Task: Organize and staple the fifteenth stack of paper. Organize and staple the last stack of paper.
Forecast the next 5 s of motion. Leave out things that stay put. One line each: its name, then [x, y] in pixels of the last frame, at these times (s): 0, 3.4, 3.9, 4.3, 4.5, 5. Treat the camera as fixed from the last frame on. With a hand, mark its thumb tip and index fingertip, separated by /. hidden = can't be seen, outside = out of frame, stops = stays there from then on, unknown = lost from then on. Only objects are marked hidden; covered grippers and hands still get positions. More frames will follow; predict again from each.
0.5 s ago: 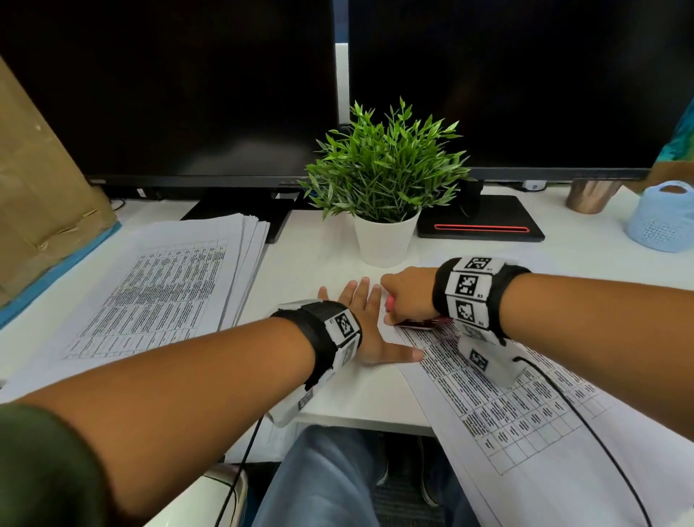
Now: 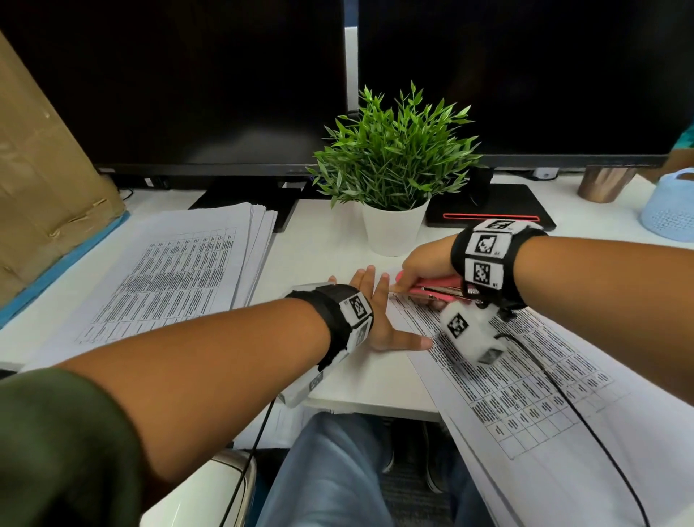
pink stapler: [436, 289] hidden hidden [576, 276] [664, 277] outside
stack of printed papers: [526, 386] [526, 386] [526, 386] [500, 367] [591, 377] [529, 386]

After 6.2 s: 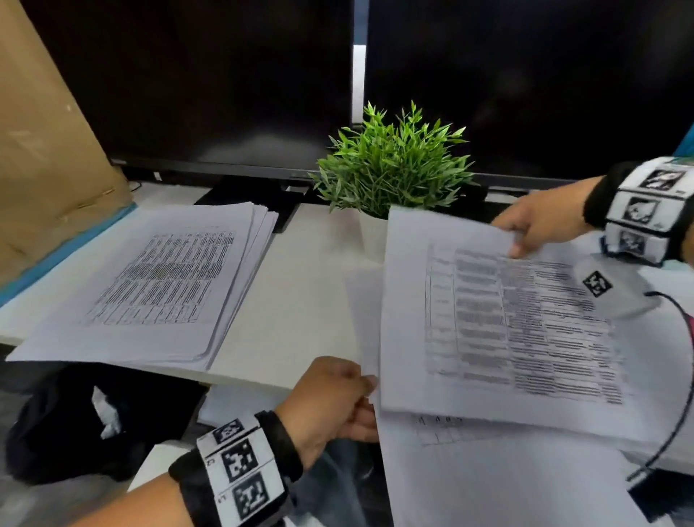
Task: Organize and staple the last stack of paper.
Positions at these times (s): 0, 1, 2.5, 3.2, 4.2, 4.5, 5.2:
stack of printed papers: [488, 456] [480, 442] [506, 231] [456, 203] [461, 242] [446, 229] [425, 277]
loose printed sheet: [515, 326] [479, 316] hidden hidden hidden hidden hidden
left hand: [377, 381]/[383, 396] [394, 415]/[398, 387] [417, 275]/[438, 227] [406, 184]/[407, 156] [376, 239]/[347, 235] [341, 238]/[329, 203] [339, 271]/[328, 231]
right hand: [511, 259]/[496, 257] [462, 261]/[473, 249] [607, 194]/[623, 158] [555, 128]/[564, 107] [584, 159]/[595, 155] [618, 209]/[604, 191] [584, 255]/[550, 232]

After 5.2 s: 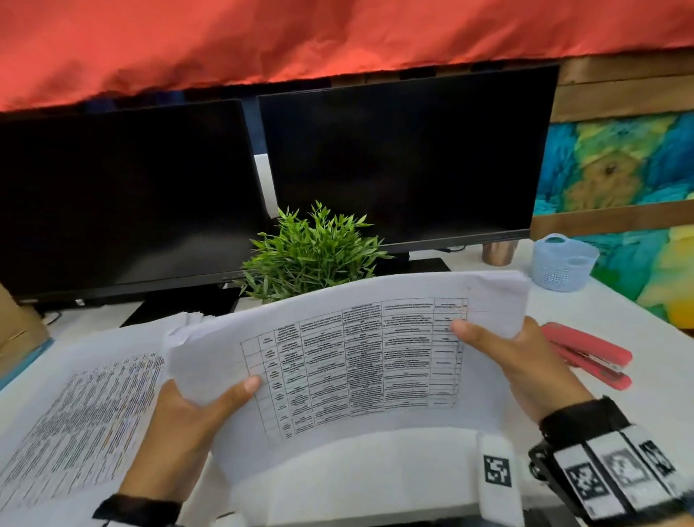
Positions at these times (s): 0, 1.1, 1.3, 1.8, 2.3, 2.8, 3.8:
pink stapler: [586, 354] [586, 354] [586, 354] [586, 354] [572, 347] [497, 272] [321, 297]
stack of printed papers: [356, 364] [351, 364] [357, 339] [380, 356] [351, 418] [377, 429] [385, 478]
left hand: [265, 386]/[249, 346] [266, 388]/[242, 357] [249, 356]/[198, 329] [330, 258]/[344, 246] [285, 353]/[300, 352] [309, 374]/[331, 377] [346, 379]/[341, 334]
right hand: [466, 330]/[446, 303] [451, 335]/[445, 320] [445, 286]/[442, 276] [382, 239]/[389, 237] [531, 326]/[570, 318] [496, 235]/[485, 261] [346, 204]/[341, 279]

